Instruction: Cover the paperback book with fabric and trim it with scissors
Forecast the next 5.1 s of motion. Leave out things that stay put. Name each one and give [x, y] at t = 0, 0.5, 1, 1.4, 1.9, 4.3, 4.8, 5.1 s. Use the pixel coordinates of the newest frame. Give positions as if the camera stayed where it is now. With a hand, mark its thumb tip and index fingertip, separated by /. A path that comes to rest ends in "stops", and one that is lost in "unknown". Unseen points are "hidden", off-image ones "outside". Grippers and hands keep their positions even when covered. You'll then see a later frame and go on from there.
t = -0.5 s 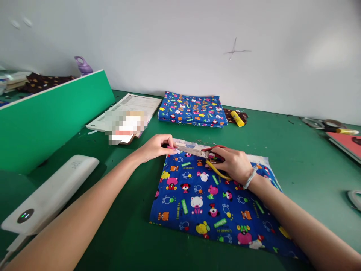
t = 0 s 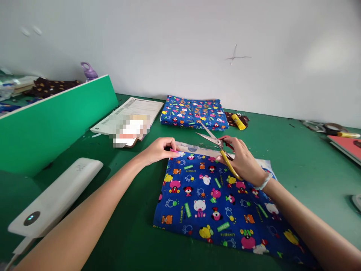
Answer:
scissors with red and yellow handles: [221, 146] [204, 154] [204, 155] [204, 155] [204, 154] [211, 144] stops
right hand: [216, 155]/[220, 141] [202, 165]/[203, 151] [204, 166]/[204, 151] [203, 165]/[204, 152] [203, 165]/[205, 153] [208, 152]/[216, 148] stops

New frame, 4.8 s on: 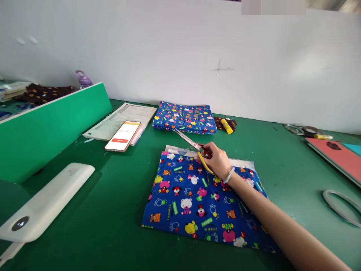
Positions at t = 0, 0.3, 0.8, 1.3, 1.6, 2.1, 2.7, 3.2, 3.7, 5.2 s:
scissors with red and yellow handles: [199, 148] [199, 148] [201, 146] [202, 145] [195, 151] [193, 157] [194, 157] [193, 157] [194, 158] [198, 148]
right hand: [197, 154]/[204, 151] [197, 155]/[204, 151] [198, 153]/[205, 150] [197, 156]/[204, 143] [193, 160]/[195, 148] [191, 168]/[191, 153] [191, 169]/[192, 154] [191, 168]/[192, 155] [190, 168]/[193, 155] [194, 155]/[199, 145]

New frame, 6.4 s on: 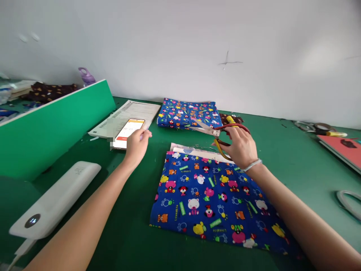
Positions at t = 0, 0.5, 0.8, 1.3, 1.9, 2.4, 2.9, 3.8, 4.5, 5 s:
scissors with red and yellow handles: [216, 133] [201, 146] [197, 149] [231, 133] [228, 137] [228, 141] [217, 152] [228, 151] [227, 147] [255, 156]
left hand: [150, 133]/[153, 134] [169, 139]/[174, 131] [181, 147]/[181, 147] [166, 139]/[163, 134] [176, 149]/[179, 143] [178, 154]/[178, 146] [174, 154]/[178, 151] [225, 177]/[215, 159] [230, 176]/[228, 158] [193, 166]/[193, 153]
right hand: [215, 140]/[221, 131] [204, 151]/[209, 140] [201, 154]/[205, 143] [229, 139]/[234, 135] [227, 144]/[230, 140] [229, 148]/[230, 144] [219, 158]/[219, 153] [237, 155]/[232, 153] [232, 151]/[231, 150] [255, 163]/[255, 157]

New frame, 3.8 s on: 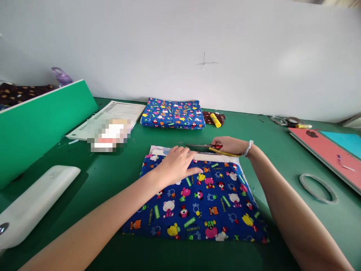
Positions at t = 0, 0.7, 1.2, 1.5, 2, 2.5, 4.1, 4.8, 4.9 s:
scissors with red and yellow handles: [210, 148] [209, 144] [232, 150] [235, 152] [228, 148] [210, 145] [182, 147] [234, 144] [229, 145]
left hand: [203, 171]/[196, 155] [208, 170]/[208, 153] [173, 163]/[175, 151] [165, 166]/[165, 152] [162, 165]/[163, 152] [153, 153]/[152, 150] [148, 159]/[149, 152] [153, 155]/[144, 157] [155, 155]/[146, 156]
right hand: [218, 151]/[213, 149] [213, 147]/[213, 146] [232, 156]/[232, 151] [235, 160]/[236, 154] [228, 155]/[230, 148] [212, 151]/[211, 145] [183, 150]/[186, 145] [228, 154]/[233, 147] [226, 151]/[231, 145]

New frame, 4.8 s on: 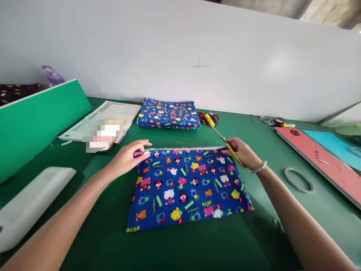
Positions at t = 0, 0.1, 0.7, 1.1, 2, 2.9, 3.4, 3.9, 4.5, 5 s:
scissors with red and yellow handles: [227, 142] [223, 143] [228, 142] [232, 151] [242, 174] [236, 151] [241, 146] [218, 143] [222, 144] [227, 149]
paperback book in blue cartoon fabric: [189, 184] [190, 183] [189, 184] [189, 184] [191, 187] [190, 188] [189, 188] [189, 188] [190, 190] [195, 192]
left hand: [151, 154]/[142, 157] [153, 155]/[144, 156] [195, 150]/[193, 145] [218, 157]/[212, 148] [217, 162]/[212, 150] [218, 163]/[215, 146] [214, 159]/[213, 155] [220, 156]/[216, 155] [220, 157]/[216, 156] [239, 163]/[242, 164]

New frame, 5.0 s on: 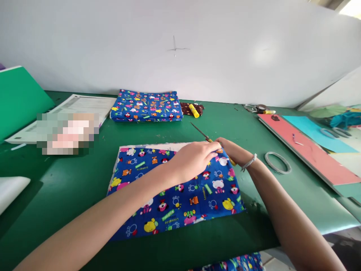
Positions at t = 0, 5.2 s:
scissors with red and yellow handles: [209, 140] [145, 195]
paperback book in blue cartoon fabric: [174, 188] [161, 177]
right hand: [211, 152]/[212, 150] [163, 199]/[149, 188]

